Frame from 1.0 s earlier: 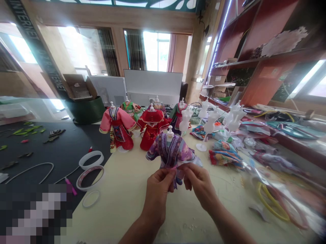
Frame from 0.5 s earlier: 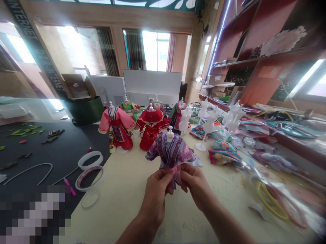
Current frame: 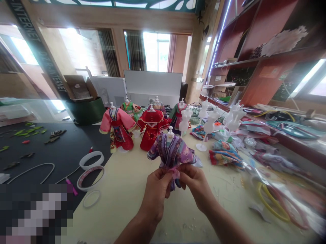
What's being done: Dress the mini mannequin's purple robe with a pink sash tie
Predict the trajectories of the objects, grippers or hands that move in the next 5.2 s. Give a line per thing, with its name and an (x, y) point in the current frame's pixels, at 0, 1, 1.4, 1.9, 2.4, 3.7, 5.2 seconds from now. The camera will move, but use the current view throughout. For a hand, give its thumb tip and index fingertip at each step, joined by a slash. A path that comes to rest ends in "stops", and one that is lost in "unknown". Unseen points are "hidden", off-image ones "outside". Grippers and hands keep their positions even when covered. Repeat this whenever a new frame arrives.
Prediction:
left hand: (176, 171)/(173, 177) (175, 173)/(172, 180) (173, 175)/(167, 181) (174, 175)/(169, 179) (173, 176)/(170, 178) (176, 175)/(173, 179) (177, 173)/(173, 179)
right hand: (176, 172)/(176, 174) (176, 173)/(175, 174) (177, 175)/(171, 173) (176, 176)/(173, 175) (175, 176)/(174, 176) (181, 178)/(178, 179) (179, 173)/(178, 176)

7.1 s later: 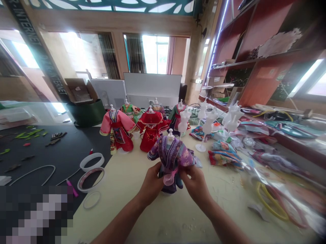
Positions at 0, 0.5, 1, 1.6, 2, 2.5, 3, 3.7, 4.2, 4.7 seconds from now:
mini mannequin in purple robe: (170, 161) (162, 157) (164, 157) (164, 160) (164, 160) (164, 160) (163, 159) (169, 158) stops
pink sash ribbon: (170, 178) (168, 166) (171, 170) (174, 168) (172, 165) (174, 166) (170, 169) (173, 170) stops
left hand: (175, 173)/(174, 165) (169, 166)/(166, 165) (168, 167)/(166, 169) (169, 168)/(167, 168) (168, 168)/(166, 168) (168, 168)/(167, 169) (164, 171)/(163, 170) (161, 175)/(165, 165) (159, 168)/(160, 165) (156, 167)/(158, 165)
right hand: (180, 169)/(180, 171) (174, 169)/(174, 163) (172, 167)/(171, 165) (177, 164)/(174, 163) (173, 165)/(172, 166) (173, 162)/(174, 167) (163, 172)/(165, 159) stops

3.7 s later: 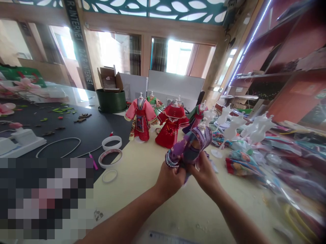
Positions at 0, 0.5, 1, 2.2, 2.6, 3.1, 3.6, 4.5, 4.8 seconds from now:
mini mannequin in purple robe: (193, 150) (191, 152) (191, 152) (189, 154) (189, 154) (189, 153) (188, 151) (183, 150) (184, 151)
pink sash ribbon: (197, 163) (198, 161) (198, 162) (190, 162) (190, 161) (190, 161) (190, 161) (191, 159) (193, 159)
left hand: (182, 166)/(187, 156) (182, 157)/(183, 155) (180, 156)/(182, 154) (176, 163)/(177, 157) (184, 166)/(187, 164) (178, 164)/(185, 159) unknown
right hand: (186, 163)/(189, 151) (187, 162)/(189, 151) (185, 164)/(186, 153) (182, 162)/(183, 154) (183, 162)/(183, 157) (183, 163)/(183, 159) (183, 162)/(182, 157) (182, 163)/(181, 156) (182, 164)/(180, 155)

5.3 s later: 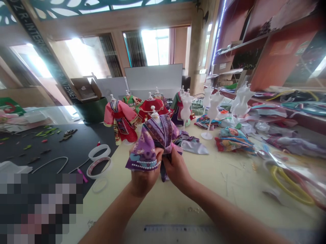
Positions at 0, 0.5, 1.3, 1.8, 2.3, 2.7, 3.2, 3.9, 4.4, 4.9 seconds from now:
pink sash ribbon: (171, 148) (168, 150) (166, 152) (162, 154) (162, 155) (160, 154) (163, 152) (162, 152) (164, 152) (160, 153)
left hand: (161, 151)/(161, 148) (157, 153)/(158, 148) (155, 151)/(156, 151) (154, 151)/(153, 149) (154, 149)/(153, 146) (148, 149)/(149, 147) (152, 152)/(151, 154) (155, 152)/(153, 152) (158, 154)/(157, 156) (156, 147)/(155, 150)

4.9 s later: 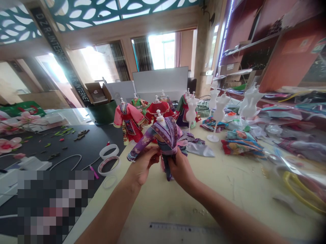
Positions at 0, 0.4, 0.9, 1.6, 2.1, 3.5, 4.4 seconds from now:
pink sash ribbon: (166, 153) (163, 155) (171, 150) (171, 148) (170, 149) (170, 149) (167, 149)
left hand: (161, 147)/(160, 150) (158, 145)/(155, 145) (170, 146)/(168, 144) (165, 143)/(164, 144) (169, 151)/(165, 146) (164, 152)/(162, 143) (163, 148)/(166, 148)
right hand: (170, 156)/(167, 149) (169, 156)/(168, 148) (168, 156)/(168, 149) (176, 143)/(174, 147) (177, 143)/(178, 150) (169, 150)/(172, 139) (168, 151)/(167, 150)

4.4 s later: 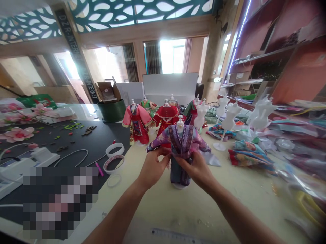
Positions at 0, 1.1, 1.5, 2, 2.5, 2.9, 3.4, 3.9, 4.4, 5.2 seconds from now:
pink sash ribbon: (176, 155) (176, 155) (174, 158) (174, 158) (174, 157) (174, 157) (174, 156) (176, 162) (178, 154) (183, 158)
left hand: (172, 153)/(174, 153) (171, 157)/(173, 156) (167, 151)/(168, 153) (172, 150)/(172, 153) (174, 150)/(172, 154) (173, 147)/(172, 151) (172, 158)/(174, 163) (175, 164)/(178, 172) (169, 158)/(167, 149) (179, 150)/(178, 148)
right hand: (177, 157)/(175, 155) (177, 156)/(177, 157) (177, 157)/(177, 156) (175, 160)/(176, 157) (176, 159)/(177, 158) (176, 159)/(176, 156) (176, 159)/(175, 156) (179, 154)/(181, 160) (178, 157)/(178, 152) (186, 160)/(186, 147)

